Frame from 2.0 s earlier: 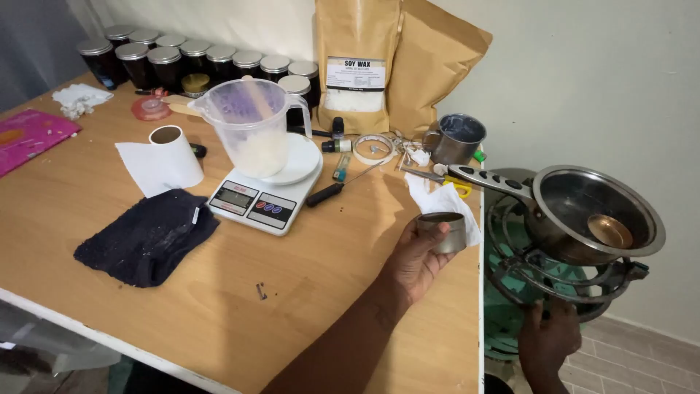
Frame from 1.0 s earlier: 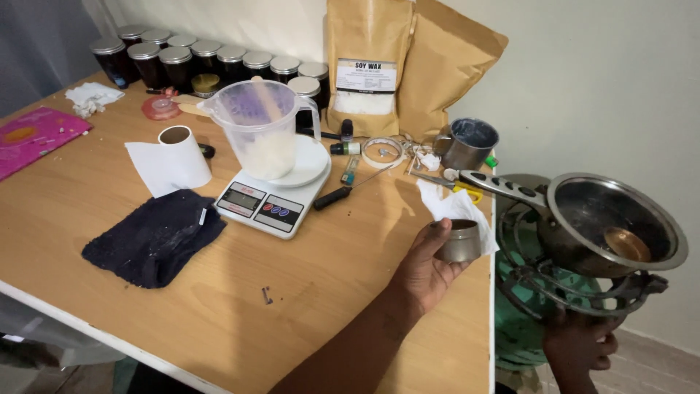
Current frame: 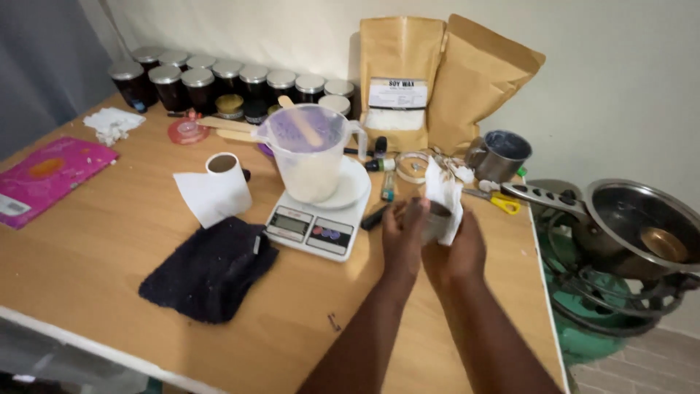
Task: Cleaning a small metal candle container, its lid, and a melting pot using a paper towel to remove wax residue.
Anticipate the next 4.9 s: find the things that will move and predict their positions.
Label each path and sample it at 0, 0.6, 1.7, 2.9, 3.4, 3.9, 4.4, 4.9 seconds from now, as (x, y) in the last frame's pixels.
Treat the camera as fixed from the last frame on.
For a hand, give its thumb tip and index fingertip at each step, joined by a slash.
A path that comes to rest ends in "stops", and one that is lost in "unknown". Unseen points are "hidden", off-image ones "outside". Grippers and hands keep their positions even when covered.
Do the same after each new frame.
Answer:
small steel candle tin: (434, 220) (429, 217) (409, 220) (421, 222) (419, 227) (426, 225) (415, 225) (426, 228)
crumpled white paper towel: (444, 197) (433, 186) (477, 203) (413, 217) (407, 236) (430, 221) (404, 226) (434, 232)
left hand: (425, 200)/(404, 202) (402, 190)/(416, 193) (374, 192)/(400, 197) (406, 195)/(416, 197) (407, 198)/(415, 194) (419, 201)/(423, 199) (401, 198)/(408, 196) (421, 203)/(423, 203)
right hand: (448, 197)/(442, 193) (439, 215)/(436, 187) (469, 202)/(482, 201) (396, 264)/(407, 220) (401, 259)/(402, 244) (402, 272)/(419, 219) (403, 274)/(387, 223) (401, 269)/(411, 240)

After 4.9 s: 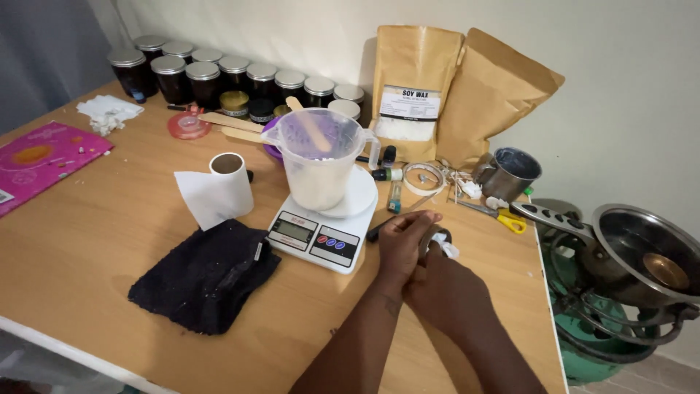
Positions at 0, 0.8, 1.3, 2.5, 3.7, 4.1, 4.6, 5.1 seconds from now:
small steel candle tin: (435, 240) (429, 243) (420, 234) (421, 230) (410, 231) (412, 234) (415, 235) (424, 239)
crumpled white paper towel: (444, 244) (444, 231) (421, 229) (419, 239) (469, 227) (458, 230) (454, 238) (453, 239)
left hand: (432, 214)/(433, 214) (427, 211)/(427, 215) (409, 203)/(412, 204) (411, 201)/(410, 206) (396, 197)/(405, 198) (401, 200)/(409, 201) (405, 201)/(414, 203) (418, 205)/(423, 206)
right hand: (408, 281)/(418, 251) (461, 248)/(460, 240) (437, 270)/(414, 244) (413, 249)/(413, 235) (480, 227)/(477, 223) (469, 230)/(471, 217) (459, 230)/(475, 236) (433, 240)/(454, 224)

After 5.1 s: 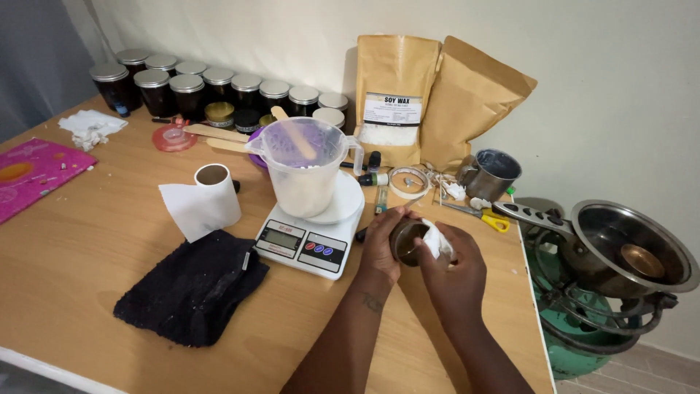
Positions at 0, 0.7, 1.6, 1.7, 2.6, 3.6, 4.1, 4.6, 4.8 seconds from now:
crumpled white paper towel: (436, 241) (404, 243) (419, 237) (419, 237) (420, 235) (398, 238) (412, 236) (400, 262) (401, 262)
left hand: (402, 209)/(407, 210) (398, 206)/(394, 212) (415, 215)/(415, 221) (416, 215)/(416, 224) (413, 215)/(415, 220) (398, 209)/(398, 217) (400, 208)/(405, 216) (394, 207)/(398, 214) (400, 211)/(402, 215)
right hand: (417, 242)/(437, 226) (396, 266)/(391, 270) (402, 278)/(418, 250) (410, 278)/(416, 245) (391, 278)/(412, 231) (386, 286)/(387, 236) (411, 285)/(405, 261) (411, 278)/(402, 271) (406, 273)/(401, 277)

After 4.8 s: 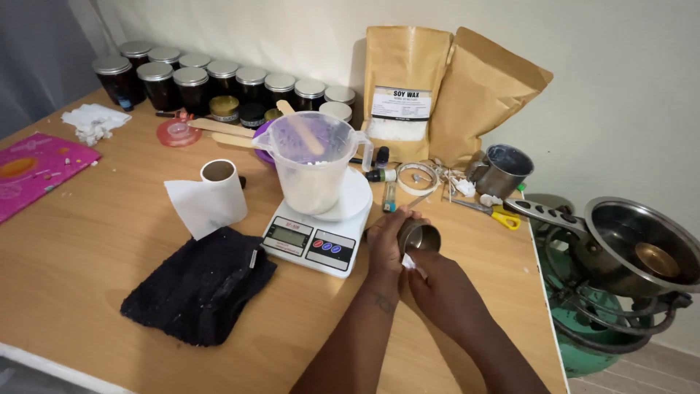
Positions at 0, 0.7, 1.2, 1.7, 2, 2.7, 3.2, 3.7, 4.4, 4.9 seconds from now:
small steel candle tin: (420, 239) (417, 232) (416, 236) (432, 254) (425, 243) (434, 216) (430, 220) (454, 219) stops
crumpled white paper towel: (409, 260) (410, 240) (494, 217) (444, 222) (434, 265) (442, 240) (452, 194) (464, 193) (472, 211) (474, 214)
left hand: (408, 207)/(410, 212) (402, 206)/(400, 217) (402, 204)/(407, 209) (434, 211)/(431, 212) (416, 207)/(410, 207) (417, 196)/(429, 200) (424, 204)/(424, 220) (439, 206)/(442, 216) (441, 217)/(444, 232) (440, 207)/(430, 204)
right hand: (415, 272)/(409, 275) (412, 252)/(401, 262) (502, 231)/(497, 206) (441, 243)/(435, 233) (438, 242)/(446, 261) (451, 232)/(449, 229) (433, 235)/(434, 201) (432, 244)/(474, 203) (442, 235)/(457, 210) (468, 229)/(464, 214)

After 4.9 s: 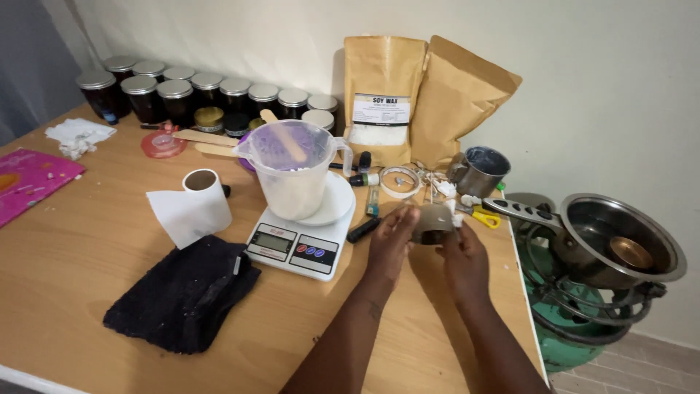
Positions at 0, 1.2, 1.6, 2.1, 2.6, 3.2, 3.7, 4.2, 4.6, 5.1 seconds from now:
small steel candle tin: (432, 224) (416, 233) (413, 226) (399, 223) (412, 226) (478, 235) (604, 230) (626, 234) (610, 237) (588, 241)
crumpled white paper towel: (454, 214) (442, 228) (448, 228) (416, 255) stops
left hand: (420, 208)/(412, 207) (435, 237)/(422, 215) (422, 227)/(411, 204) (395, 211)/(393, 210) (409, 216)/(408, 202) (466, 206)/(481, 215) (521, 253)/(514, 249) (532, 255)/(522, 250) (537, 257)/(527, 251) (539, 259)/(525, 247)
right hand: (448, 229)/(445, 215) (427, 228)/(446, 208) (440, 229)/(445, 217) (430, 239)/(438, 213) (441, 222)/(447, 204) (494, 249)/(486, 244) (639, 232)/(628, 226) (644, 222)/(632, 223) (627, 226)/(619, 231) (601, 231)/(591, 233)

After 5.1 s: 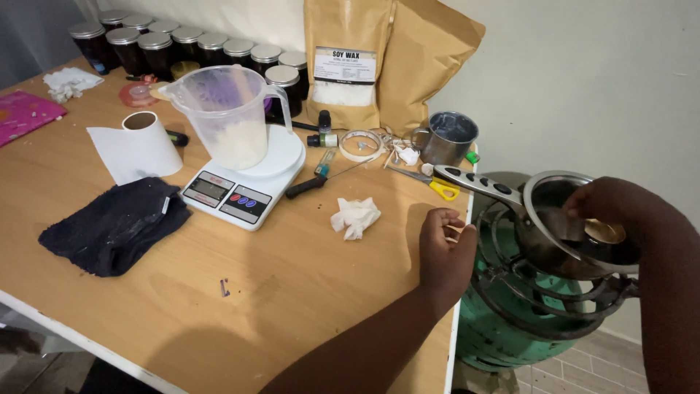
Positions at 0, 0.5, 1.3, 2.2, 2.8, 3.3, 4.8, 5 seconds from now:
right hand: (578, 214)/(567, 217) (561, 207)/(554, 211) (578, 213)/(608, 214) (591, 196)/(623, 213) (589, 212)/(607, 209) (579, 210)/(605, 213) (597, 216)/(618, 226) (587, 229)/(620, 226)

